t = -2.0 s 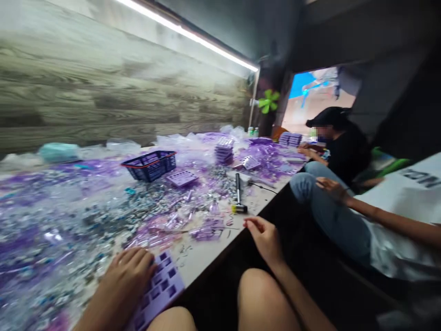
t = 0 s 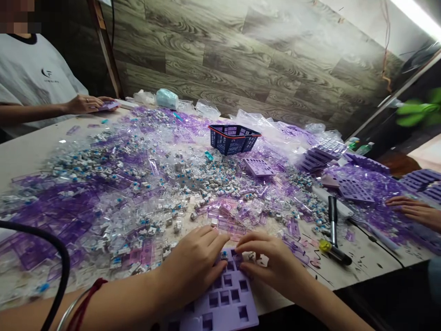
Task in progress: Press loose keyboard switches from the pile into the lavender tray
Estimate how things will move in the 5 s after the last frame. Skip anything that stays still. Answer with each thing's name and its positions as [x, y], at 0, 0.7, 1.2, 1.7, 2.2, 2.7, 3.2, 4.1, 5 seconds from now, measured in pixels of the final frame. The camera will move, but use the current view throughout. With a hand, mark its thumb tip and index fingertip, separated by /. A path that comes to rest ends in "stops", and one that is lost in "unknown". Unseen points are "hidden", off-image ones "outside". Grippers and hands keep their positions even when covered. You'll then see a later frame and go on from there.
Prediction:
lavender tray with square holes: [218, 296] [215, 299] [215, 298] [217, 295] [219, 283] [220, 281] [212, 294] [211, 285] [216, 286]
left hand: [224, 261]/[233, 243] [224, 257]/[222, 255] [222, 257]/[222, 257] [221, 257]/[223, 260] [221, 255]/[226, 257] [224, 255]/[222, 257] [221, 255]/[224, 258] [208, 255]/[225, 246] [210, 259]/[223, 251]
right hand: [242, 263]/[234, 255] [231, 257]/[224, 250] [229, 257]/[223, 253] [230, 256]/[229, 266] [229, 256]/[234, 273] [229, 256]/[226, 269] [229, 254]/[225, 259] [241, 211]/[239, 209] [241, 258]/[237, 260]

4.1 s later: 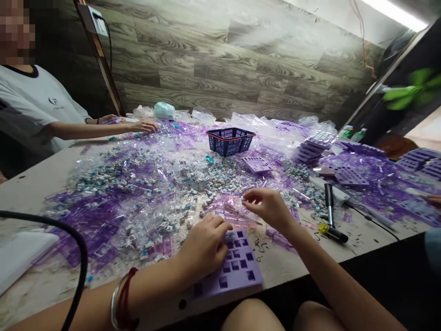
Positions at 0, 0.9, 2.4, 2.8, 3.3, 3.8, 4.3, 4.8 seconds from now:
handful of keyboard switches: hidden hidden hidden hidden hidden [200, 208] [184, 198] [180, 189]
left hand: [221, 243]/[234, 235] [223, 247]/[233, 239] [170, 224]/[186, 217] [149, 220]/[171, 213] [166, 215]/[171, 212] [205, 211]/[203, 206] [191, 181]/[187, 189] [181, 174]/[177, 180]
right hand: [245, 204]/[243, 203] [249, 243]/[246, 246] [286, 216]/[279, 214] [316, 212]/[307, 209] [315, 216]/[305, 215] [251, 237]/[237, 226] [219, 222]/[209, 217] [210, 224]/[204, 219]

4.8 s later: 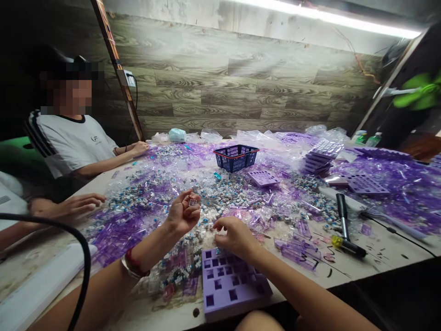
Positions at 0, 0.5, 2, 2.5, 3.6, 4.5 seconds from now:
handful of keyboard switches: [192, 203] [168, 196] [217, 230] [210, 230] [210, 229] [214, 230]
left hand: [192, 190]/[189, 195] [168, 186]/[166, 185] [219, 210]/[233, 214] [212, 209]/[221, 208] [212, 215]/[210, 215] [218, 215]/[216, 223]
right hand: [219, 235]/[213, 231] [226, 184]/[221, 191] unknown

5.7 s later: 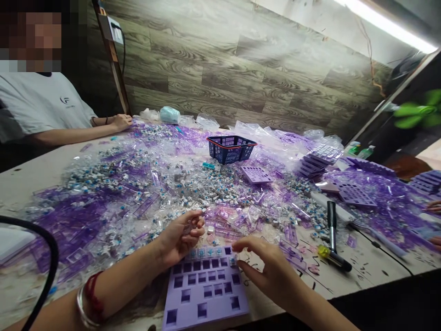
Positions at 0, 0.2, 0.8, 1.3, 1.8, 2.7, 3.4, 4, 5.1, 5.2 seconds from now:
lavender tray with square holes: [205, 285] [205, 285] [205, 285] [205, 285] [206, 293] [202, 293] [196, 299] [193, 301] [200, 295] [200, 294]
left hand: [201, 213]/[198, 223] [200, 213]/[197, 223] [202, 214]/[198, 224] [219, 224]/[208, 236] [224, 266]/[203, 281] outside outside [225, 319]/[197, 323] unknown
right hand: [243, 260]/[233, 250] [239, 263]/[233, 261] [232, 260]/[233, 279] [234, 265]/[229, 267] [232, 257]/[235, 262] [219, 260]/[218, 268] [216, 230]/[218, 237] [199, 227]/[192, 222] [224, 264]/[209, 255] [226, 267]/[208, 254]

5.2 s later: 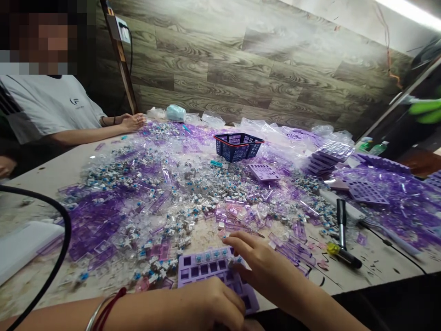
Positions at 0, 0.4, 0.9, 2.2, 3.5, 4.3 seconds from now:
lavender tray with square holes: [216, 283] [217, 282] [217, 283] [217, 286] [216, 294] [216, 294]
blue and white keyboard switch: hidden hidden hidden hidden [226, 240] [234, 261]
left hand: outside outside outside outside [229, 233]/[226, 268] [225, 242]/[213, 285]
right hand: [238, 260]/[221, 248] [235, 266]/[234, 263] [234, 265]/[229, 266] [233, 256]/[226, 262] [228, 267]/[220, 272] [243, 260]/[240, 256]

